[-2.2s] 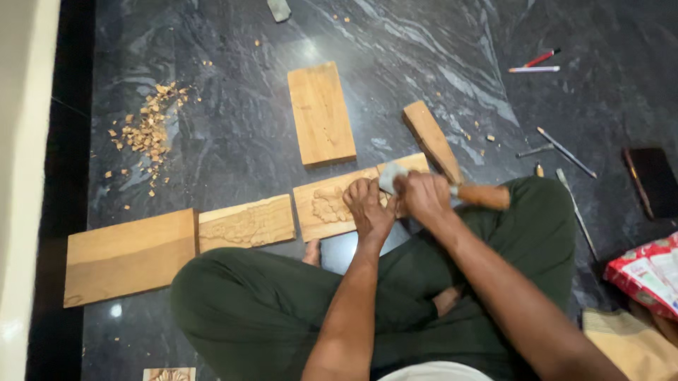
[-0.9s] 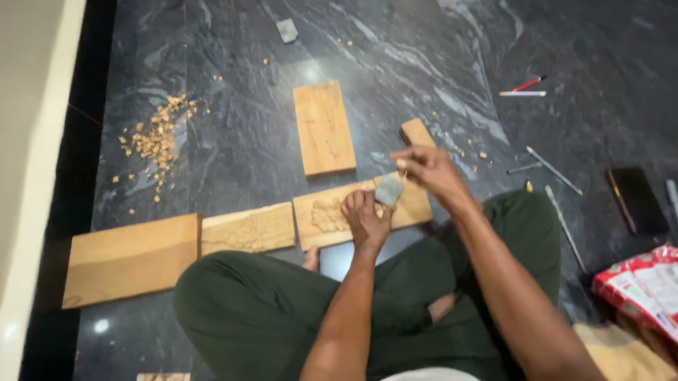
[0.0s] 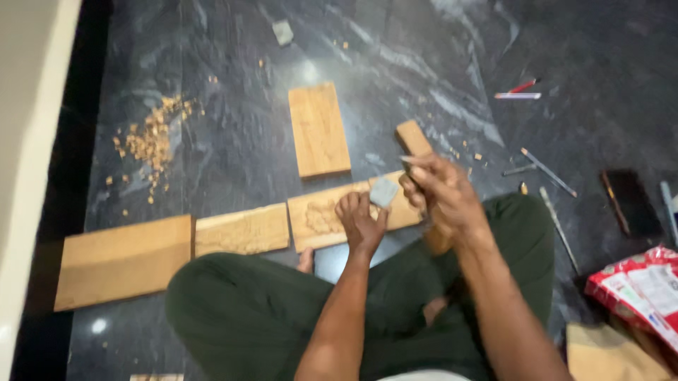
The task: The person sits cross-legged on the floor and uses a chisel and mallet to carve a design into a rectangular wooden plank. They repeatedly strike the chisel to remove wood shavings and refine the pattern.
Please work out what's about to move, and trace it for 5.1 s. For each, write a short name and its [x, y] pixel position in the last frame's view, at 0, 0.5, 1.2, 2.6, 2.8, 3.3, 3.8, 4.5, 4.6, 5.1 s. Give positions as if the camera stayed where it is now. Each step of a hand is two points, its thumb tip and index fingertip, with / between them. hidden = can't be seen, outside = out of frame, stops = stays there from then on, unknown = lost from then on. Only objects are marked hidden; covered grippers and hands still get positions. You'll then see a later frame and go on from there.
chisel with wooden handle: [427, 207] [446, 200] [445, 215] [444, 208] [445, 211] [446, 196] [448, 218] [447, 214] [445, 192] [449, 219]
right hand: [419, 174]/[408, 165] [399, 199]/[397, 196] [393, 202]/[394, 198] [395, 193]/[393, 188] [394, 198]/[396, 196] [397, 191]/[398, 190] [399, 196]/[399, 193] [396, 203]/[397, 194] [400, 189]/[400, 187] [398, 201]/[399, 199]

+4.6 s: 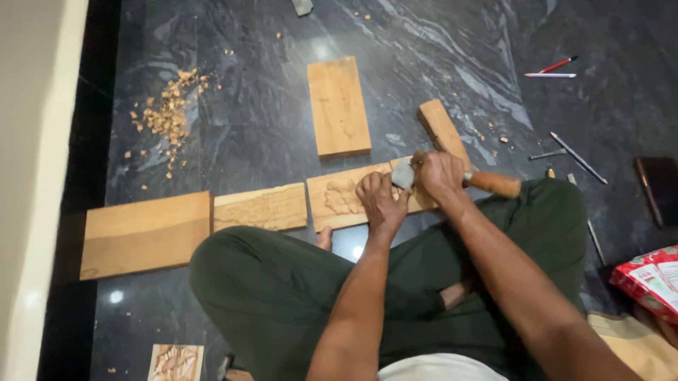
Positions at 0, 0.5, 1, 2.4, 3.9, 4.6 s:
chisel with wooden handle: [464, 176] [466, 203] [482, 179] [454, 194] [447, 175] [448, 160]
small grey sharpening stone: [404, 176] [404, 174] [402, 176] [388, 178] stops
left hand: [407, 192]/[392, 176] [407, 192]/[392, 175] [408, 193]/[390, 178] [397, 197]/[376, 181] stops
right hand: [417, 171]/[417, 169] [415, 183]/[416, 181] [431, 162]/[428, 156] [400, 184]/[402, 184] [396, 178]/[396, 173] [402, 142]/[398, 140]

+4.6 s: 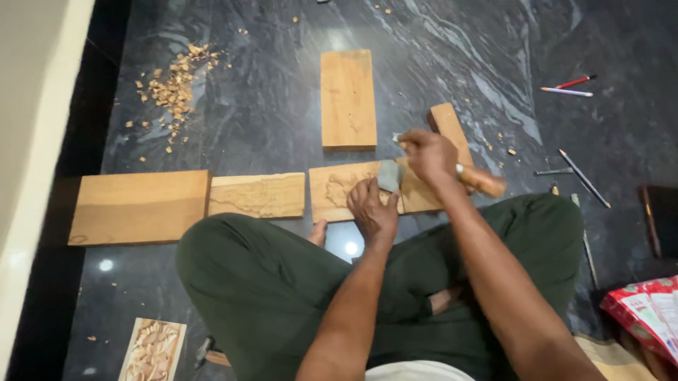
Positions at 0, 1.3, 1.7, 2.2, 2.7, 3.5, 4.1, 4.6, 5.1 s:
chisel with wooden handle: [452, 166] [454, 174] [452, 167] [455, 195] [455, 179] [460, 202] [458, 199] [452, 177] [454, 215]
right hand: [408, 143]/[404, 140] [404, 174]/[400, 169] [403, 175]/[403, 170] [403, 187]/[401, 181] [406, 182]/[403, 178] [407, 179]/[410, 182] [406, 185]/[405, 176] [403, 179]/[403, 174] [401, 188]/[404, 183]

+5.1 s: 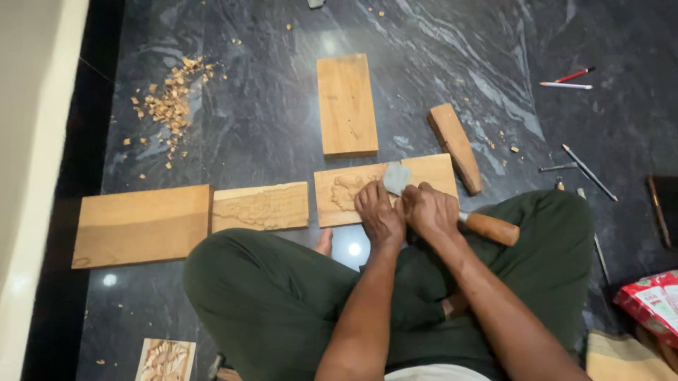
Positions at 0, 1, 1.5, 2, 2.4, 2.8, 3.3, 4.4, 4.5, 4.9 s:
chisel with wooden handle: [459, 215] [428, 213] [422, 214] [454, 177] [453, 167] [466, 153] [462, 177] [455, 200] [457, 211] [462, 200]
small grey sharpening stone: [396, 178] hidden hidden [392, 177] [391, 175] [405, 169] stops
left hand: [402, 199]/[381, 178] [421, 175]/[423, 161] [413, 176]/[414, 165] [371, 167]/[353, 140] [402, 189]/[379, 157] [413, 180]/[388, 150] [415, 183]/[403, 160] [407, 184]/[396, 151] stops
right hand: [404, 191]/[407, 185] [438, 167]/[424, 177] [428, 172]/[412, 176] [465, 116]/[441, 124] [445, 141]/[445, 119] [434, 139]/[432, 118] [428, 170]/[416, 158] [426, 186]/[413, 169] [421, 189]/[411, 176] [432, 182]/[418, 168]

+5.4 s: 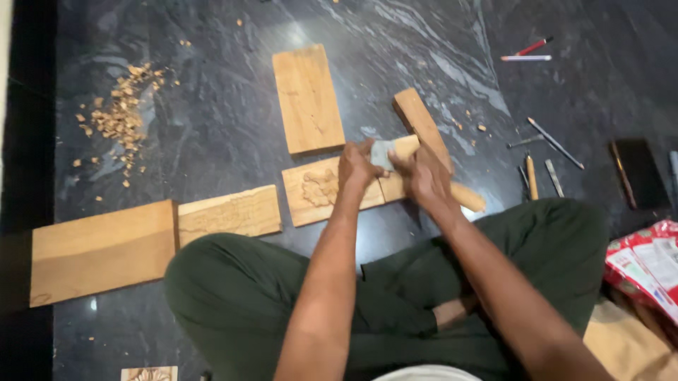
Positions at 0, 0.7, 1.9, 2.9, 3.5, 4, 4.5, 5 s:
chisel with wooden handle: [436, 182] [435, 195] [431, 170] [431, 182] [412, 188] [419, 166] [435, 176] [438, 190]
right hand: [399, 161]/[399, 157] [393, 168]/[387, 163] [398, 163]/[386, 149] [397, 170]/[386, 155] [413, 146]/[397, 132] [394, 155]/[385, 138] [404, 171]/[388, 154] [399, 163]/[412, 143]

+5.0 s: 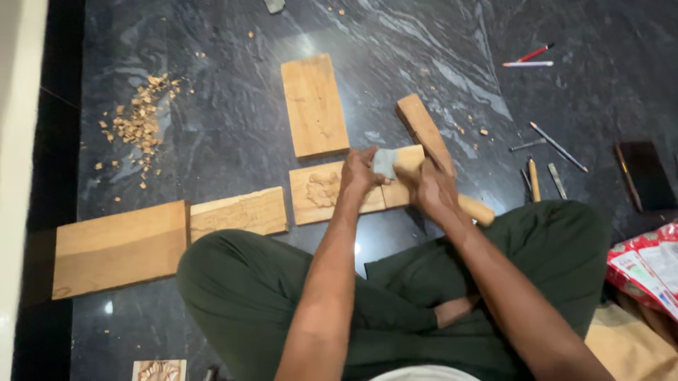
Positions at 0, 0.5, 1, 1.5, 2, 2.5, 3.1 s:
chisel with wooden handle: [443, 194] [441, 177] [442, 196] [425, 189] [440, 176] [442, 172] [443, 169]
right hand: [404, 167]/[417, 148] [412, 174]/[399, 161] [409, 180]/[393, 169] [430, 150]/[413, 137] [406, 161]/[393, 146] [414, 170]/[399, 158] [408, 152]/[408, 150]

